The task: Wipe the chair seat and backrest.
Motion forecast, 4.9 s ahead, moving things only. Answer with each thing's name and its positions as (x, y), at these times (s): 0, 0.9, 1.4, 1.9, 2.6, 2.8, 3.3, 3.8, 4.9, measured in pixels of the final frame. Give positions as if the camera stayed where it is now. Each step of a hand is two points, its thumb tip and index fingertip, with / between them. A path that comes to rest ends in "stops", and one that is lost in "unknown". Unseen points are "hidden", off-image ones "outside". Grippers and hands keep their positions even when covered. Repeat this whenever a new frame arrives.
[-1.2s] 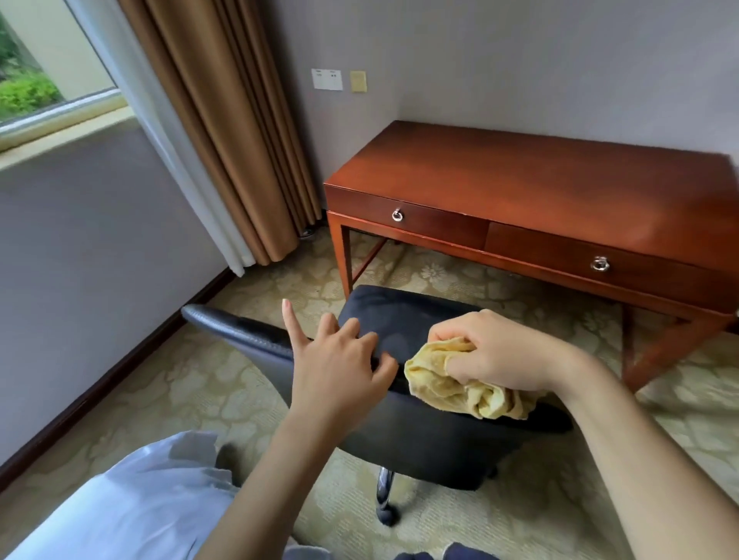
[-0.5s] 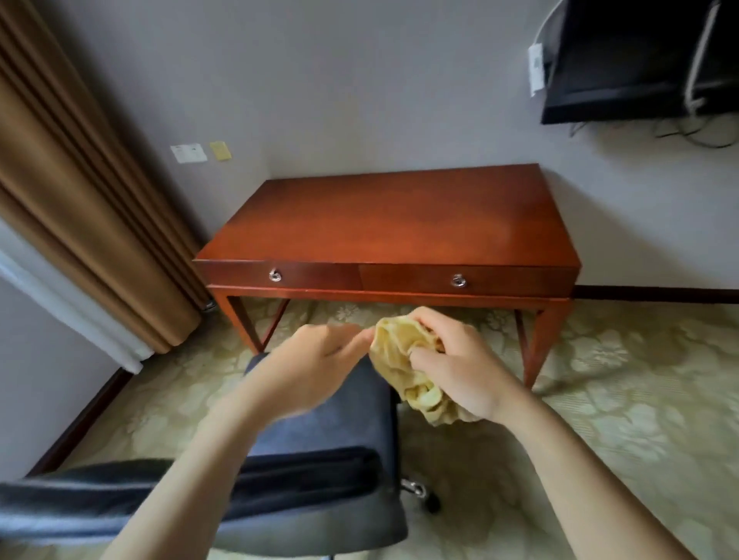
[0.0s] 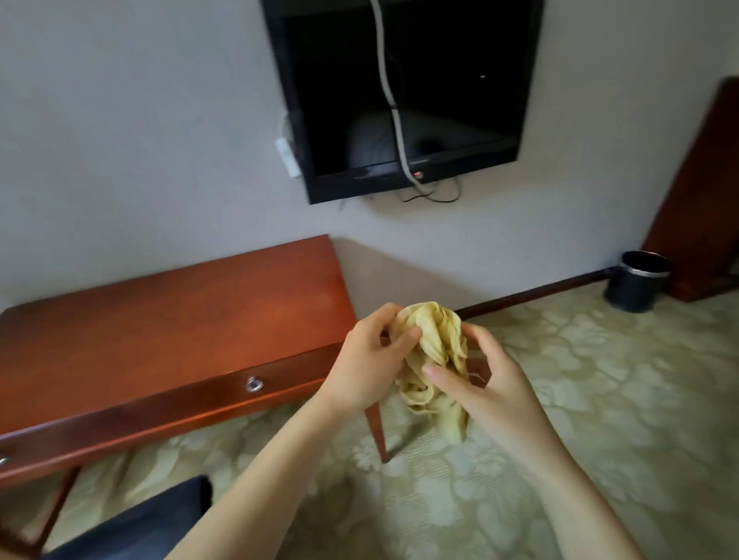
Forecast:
yellow cleaning cloth: (433, 364) outside outside outside outside outside outside outside outside
left hand: (415, 329)/(408, 339) outside outside outside outside outside outside outside outside
right hand: (421, 369)/(430, 327) outside outside outside outside outside outside outside outside

